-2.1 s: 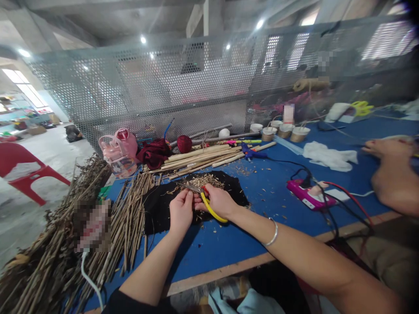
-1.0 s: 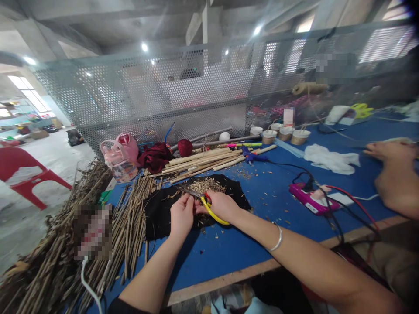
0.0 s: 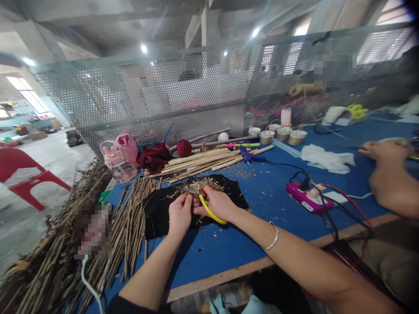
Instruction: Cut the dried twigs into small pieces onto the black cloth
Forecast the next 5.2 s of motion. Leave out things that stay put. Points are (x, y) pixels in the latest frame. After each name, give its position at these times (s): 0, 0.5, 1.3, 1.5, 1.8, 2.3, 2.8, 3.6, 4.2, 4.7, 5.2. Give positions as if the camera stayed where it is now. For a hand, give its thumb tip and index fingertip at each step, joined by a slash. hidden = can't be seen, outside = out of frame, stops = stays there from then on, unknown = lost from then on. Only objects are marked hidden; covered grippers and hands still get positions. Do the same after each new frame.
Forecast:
yellow and red scissors: (202, 198) (202, 198) (202, 198) (202, 196) (203, 197) (202, 200) (202, 200) (210, 186) (207, 189) (202, 196) (202, 199)
small bunch of dried twigs: (191, 195) (191, 196) (190, 196) (189, 194) (190, 197) (191, 198) (191, 198) (198, 201) (193, 196) (189, 194) (190, 196)
left hand: (193, 194)/(196, 197) (193, 196)/(197, 199) (192, 195)/(195, 199) (190, 193)/(193, 199) (192, 196)/(195, 201) (192, 195)/(195, 200) (193, 196)/(196, 202) (201, 203)/(201, 205) (195, 197)/(197, 198) (190, 193)/(192, 193) (191, 194)/(196, 197)
right hand: (195, 211)/(203, 195) (195, 209)/(203, 197) (195, 203)/(205, 200) (195, 207)/(205, 196) (195, 214)/(203, 196) (193, 211)/(204, 198) (194, 212)/(204, 197) (199, 198)/(204, 194) (198, 200)/(204, 193) (196, 211)/(201, 193) (194, 213)/(202, 197)

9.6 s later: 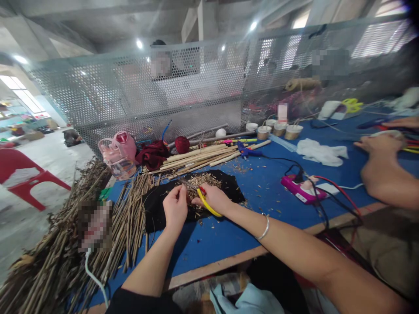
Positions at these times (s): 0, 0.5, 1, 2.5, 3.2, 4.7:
yellow and red scissors: (200, 193) (200, 192) (200, 196) (226, 209) (225, 209) (231, 164)
black cloth: (193, 201) (193, 201) (193, 201) (204, 197) (202, 199) (207, 194)
left hand: (184, 187)/(188, 190) (183, 190)/(188, 193) (183, 190)/(187, 198) (185, 213)/(184, 206) (143, 219)/(140, 210) (193, 203)/(189, 202)
right hand: (192, 202)/(202, 193) (193, 206)/(201, 191) (192, 206)/(202, 196) (221, 216)/(228, 209) (221, 217)/(227, 208) (214, 170)/(221, 170)

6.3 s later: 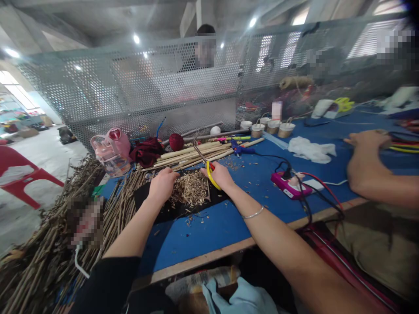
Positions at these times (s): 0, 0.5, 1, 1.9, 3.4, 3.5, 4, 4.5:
yellow and red scissors: (208, 167) (207, 167) (207, 167) (203, 186) (204, 191) stops
thin dark twigs: (177, 178) (183, 174) (170, 177) (165, 210) (165, 215) stops
short pale twig: (209, 190) (211, 190) (211, 190) (200, 173) (200, 175) stops
left hand: (175, 178)/(180, 177) (183, 179)/(188, 181) (172, 175)/(172, 175) (176, 194)/(172, 201) (177, 195)/(174, 202) (177, 195)/(174, 202) (178, 194)/(173, 201) (180, 195)/(178, 203)
right hand: (203, 171)/(209, 170) (201, 169)/(207, 171) (199, 169)/(206, 173) (191, 187)/(210, 198) (194, 192)/(215, 203) (194, 194)/(215, 204) (192, 192)/(210, 205) (194, 195)/(212, 206)

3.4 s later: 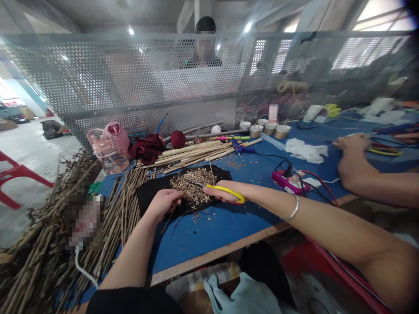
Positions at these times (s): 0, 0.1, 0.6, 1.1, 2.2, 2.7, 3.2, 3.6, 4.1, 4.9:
yellow and red scissors: (213, 188) (212, 188) (213, 189) (211, 189) (201, 192) (200, 194) (199, 177) (197, 168) (198, 182) (198, 183)
thin dark twigs: (172, 212) (172, 212) (173, 212) (176, 212) (187, 200) (187, 200) (188, 201) (189, 204) (185, 196) (186, 197)
left hand: (185, 192)/(180, 199) (185, 192)/(180, 199) (186, 191)/(180, 198) (188, 192)/(185, 200) (190, 189)/(190, 194) (188, 188)/(189, 192) (191, 190)/(192, 195) (194, 192)/(195, 197) (187, 186)/(188, 190) (189, 187)/(188, 190)
right hand: (203, 189)/(223, 200) (203, 190)/(223, 200) (202, 188)/(218, 202) (203, 192)/(220, 203) (192, 201)/(206, 197) (191, 204)/(205, 197) (190, 188)/(199, 186) (192, 181)/(194, 176) (192, 196)/(201, 183) (190, 195)/(200, 187)

